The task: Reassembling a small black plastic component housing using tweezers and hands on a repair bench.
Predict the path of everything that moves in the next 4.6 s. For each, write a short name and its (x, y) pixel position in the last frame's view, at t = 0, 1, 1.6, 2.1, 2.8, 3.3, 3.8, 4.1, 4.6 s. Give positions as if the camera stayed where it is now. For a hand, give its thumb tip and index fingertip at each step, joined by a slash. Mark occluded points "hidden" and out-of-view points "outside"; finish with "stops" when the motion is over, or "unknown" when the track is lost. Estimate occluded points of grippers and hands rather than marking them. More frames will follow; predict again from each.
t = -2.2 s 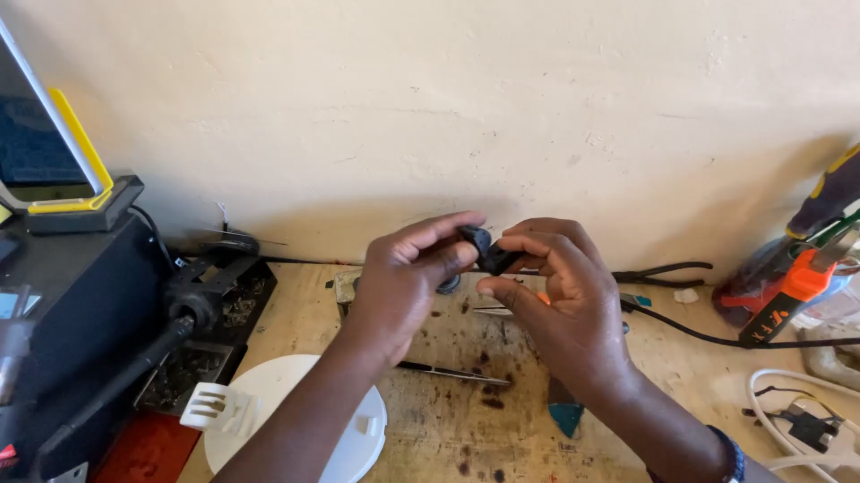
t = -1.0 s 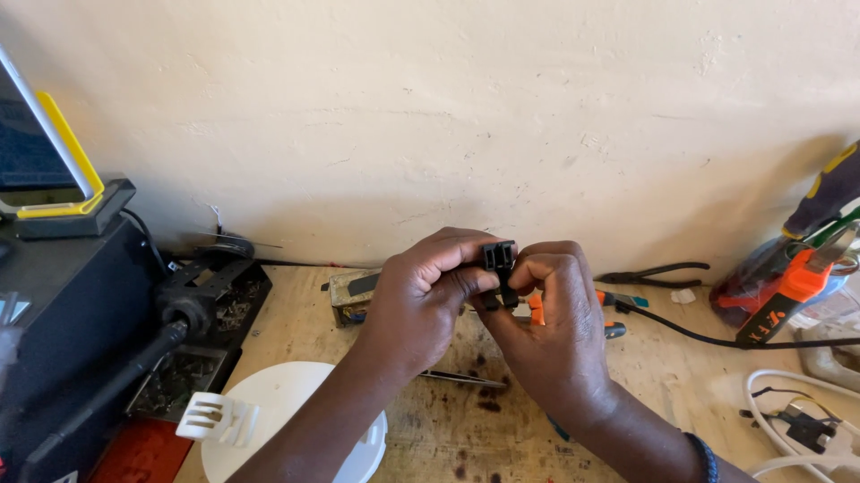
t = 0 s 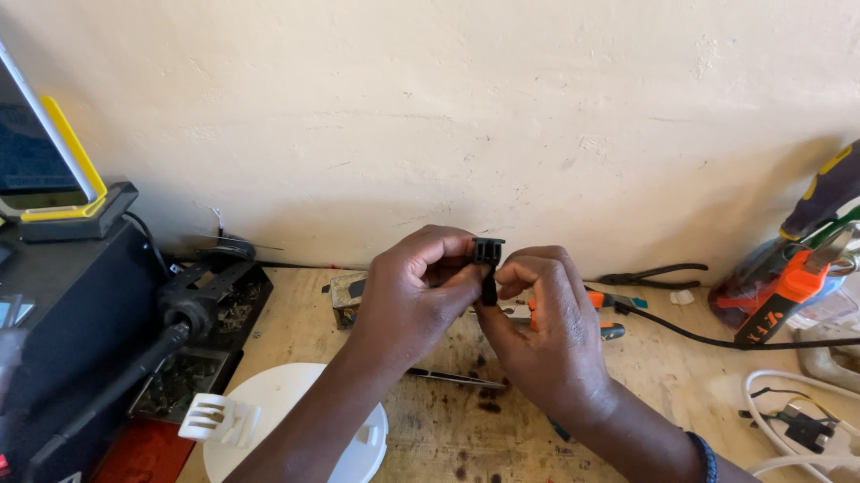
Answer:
small black plastic housing: (488, 266) (431, 235) (439, 236) stops
black metal tweezers: (451, 377) (434, 374) (530, 216) (520, 230) (507, 245) stops
left hand: (485, 270)/(494, 249) (452, 241)/(446, 231) (458, 242)/(452, 229) (459, 245)/(458, 238) (446, 246)/(456, 233) (452, 246)/(460, 242) stops
right hand: (485, 297)/(500, 279) (467, 373)/(455, 367) (504, 256)/(501, 256) (491, 240)/(498, 221) (481, 249)/(482, 234) stops

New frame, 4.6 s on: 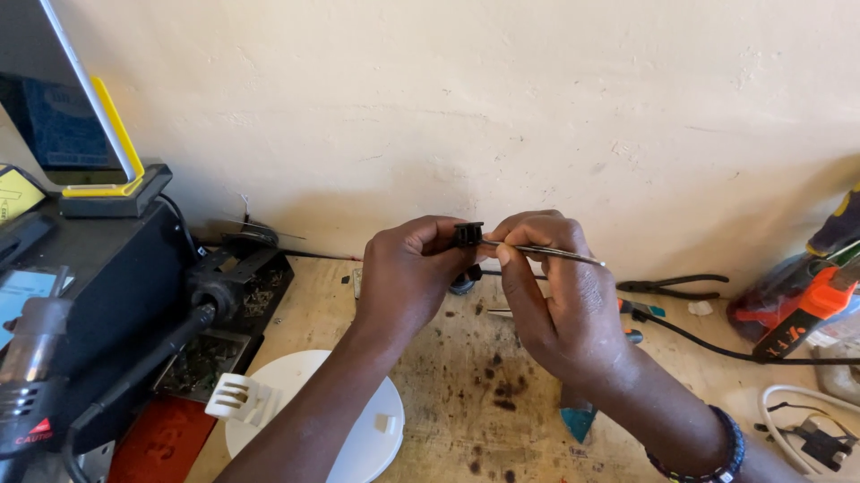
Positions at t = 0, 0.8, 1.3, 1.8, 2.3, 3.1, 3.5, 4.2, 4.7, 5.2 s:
small black plastic housing: (468, 237) (468, 245) (463, 238) (471, 244) (495, 224) (492, 232) (488, 228) (489, 228) (480, 227) (484, 222)
black metal tweezers: (544, 251) (586, 228) (552, 213) (524, 236) (552, 232) (535, 258) (544, 237) (543, 235) (548, 231) (564, 211)
left hand: (479, 244)/(486, 237) (479, 247)/(486, 242) (488, 249)/(481, 223) (475, 254)/(478, 198) (474, 239)/(484, 226) (490, 243)/(494, 217) (488, 241)/(495, 218) (482, 240)/(500, 262) (472, 234)/(487, 236) (483, 249)/(498, 234)
right hand: (510, 256)/(509, 238) (542, 232)/(550, 222) (543, 231)/(516, 242) (484, 256)/(486, 228) (491, 257)/(526, 226) (481, 270)/(506, 226) (507, 247)/(506, 236) (508, 245)/(501, 239) (537, 220)/(503, 232) (523, 230)/(543, 212)

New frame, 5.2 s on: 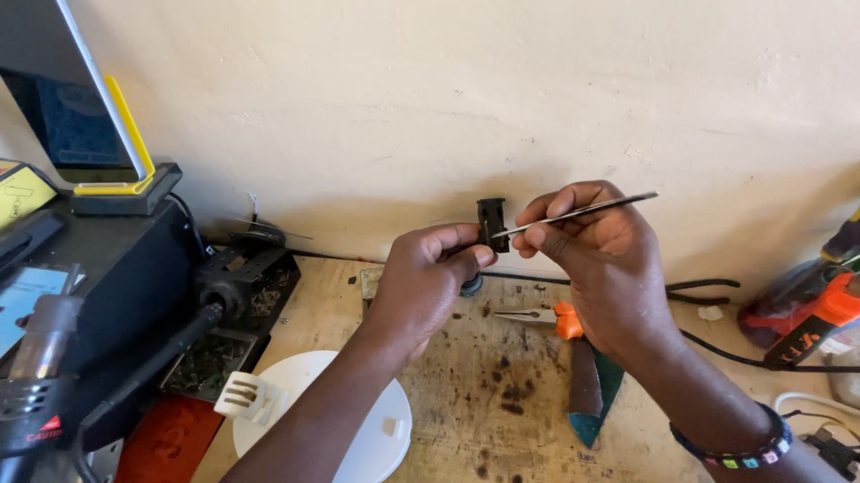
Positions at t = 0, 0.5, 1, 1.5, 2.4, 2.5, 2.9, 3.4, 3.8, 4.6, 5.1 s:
small black plastic housing: (493, 224) (503, 252) (498, 343) (505, 337) (506, 333) (507, 333) (506, 333) (506, 332) (506, 332) (487, 346) (489, 349)
black metal tweezers: (575, 213) (549, 199) (556, 263) (555, 274) (560, 275) (560, 276) (562, 280) (562, 288) (563, 284) (555, 285) (557, 295)
left hand: (492, 251)/(507, 236) (490, 260)/(508, 262) (489, 328)/(497, 342) (500, 367)/(493, 325) (497, 359)/(498, 321) (498, 359)/(498, 320) (499, 358)/(501, 322) (498, 358)/(497, 320) (496, 352)/(498, 319) (474, 345)/(496, 317) (479, 362)/(494, 332)
right hand: (533, 233)/(554, 214) (530, 236)/(527, 234) (522, 291)/(531, 277) (518, 307)/(527, 288) (520, 304)/(529, 291) (520, 305)/(528, 293) (520, 310)/(527, 299) (514, 310)/(522, 305) (516, 311)/(522, 301) (515, 316)/(515, 303) (514, 316)/(524, 306)

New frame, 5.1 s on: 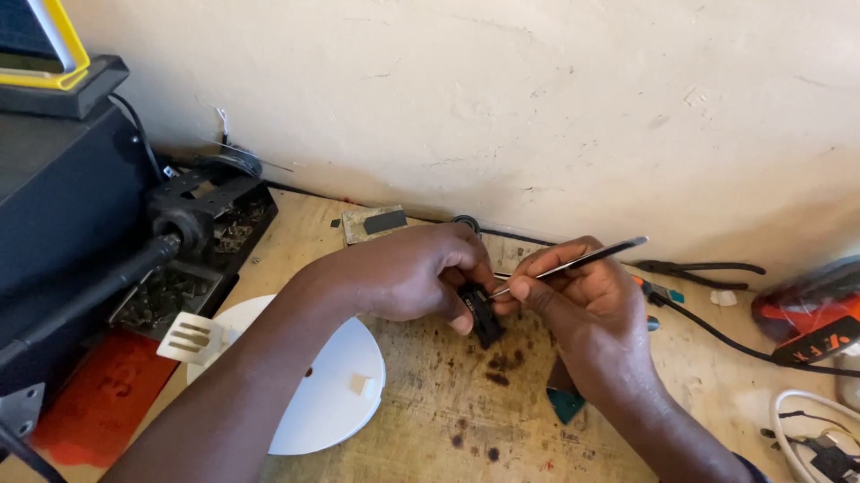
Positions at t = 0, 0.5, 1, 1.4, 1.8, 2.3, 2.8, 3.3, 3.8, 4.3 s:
black metal tweezers: (567, 266) (569, 277) (565, 294) (558, 309) (557, 310) (565, 297) (571, 293) (577, 250) (540, 228) (523, 267)
left hand: (470, 329)/(489, 297) (469, 331)/(495, 300) (468, 333)/(495, 311) (468, 336)/(496, 316) (465, 337)/(499, 314) (481, 311)/(497, 302) (491, 298)/(494, 298) (485, 293)/(501, 297) (487, 284)/(497, 296) (479, 287)/(494, 285)
right hand: (515, 284)/(527, 274) (510, 284)/(528, 286) (502, 298)/(513, 296) (495, 302)/(503, 304) (487, 309)/(497, 307) (501, 296)/(520, 298) (500, 302)/(513, 303) (543, 263)/(531, 254) (582, 250)/(518, 206) (534, 280)/(517, 258)

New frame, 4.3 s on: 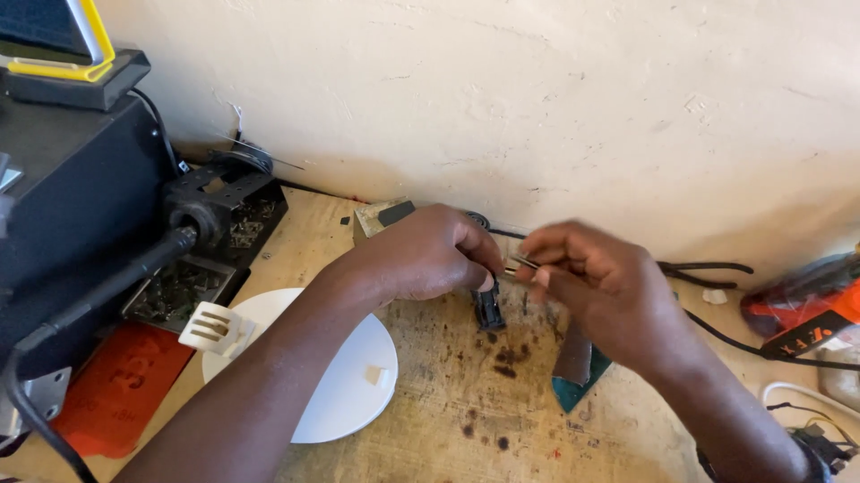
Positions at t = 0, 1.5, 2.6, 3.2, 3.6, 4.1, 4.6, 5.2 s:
black metal tweezers: (529, 264) (511, 300) (510, 298) (508, 296) stops
right hand: (541, 276)/(524, 256) (519, 294)/(510, 299) (523, 292)/(506, 295) (519, 290)/(502, 295) (519, 293)/(504, 297) (520, 283)/(500, 287) (520, 286)/(505, 290) (530, 295)/(507, 299)

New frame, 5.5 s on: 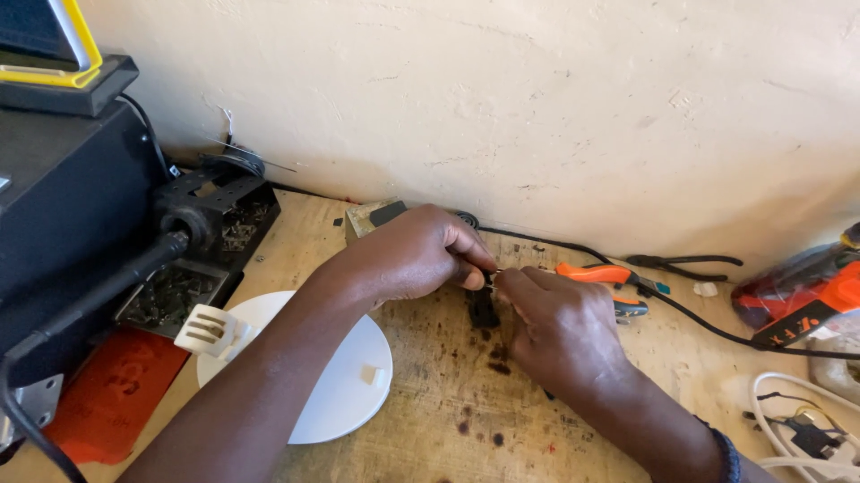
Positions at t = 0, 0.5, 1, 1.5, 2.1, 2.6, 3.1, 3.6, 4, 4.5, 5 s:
small black plastic housing: (482, 305) (483, 303) (482, 299) (481, 301) (478, 302) (480, 301) (479, 301) (480, 303) (481, 301) (513, 226) (512, 236)
black metal tweezers: (497, 289) (495, 287) (493, 286) (486, 294) (613, 343) (516, 289) (501, 294) (508, 308) (505, 300) (547, 232) (530, 267)
left hand: (484, 285)/(501, 276) (485, 283)/(507, 270) (469, 285)/(499, 270) (443, 274)/(493, 281) (441, 267)/(498, 276) (464, 287)/(494, 272) (455, 281)/(492, 280) (446, 277)/(490, 287) (465, 302)/(497, 278) (495, 224)/(516, 213) (499, 231)/(518, 221)
right hand: (532, 305)/(504, 300) (520, 303)/(507, 299) (518, 295)/(507, 290) (520, 302)/(488, 286) (525, 320)/(503, 316) (516, 283)/(502, 285) (516, 294)/(500, 291) (545, 325)/(516, 312) (528, 301)/(501, 303) (536, 246)/(545, 211) (531, 242)/(528, 218)

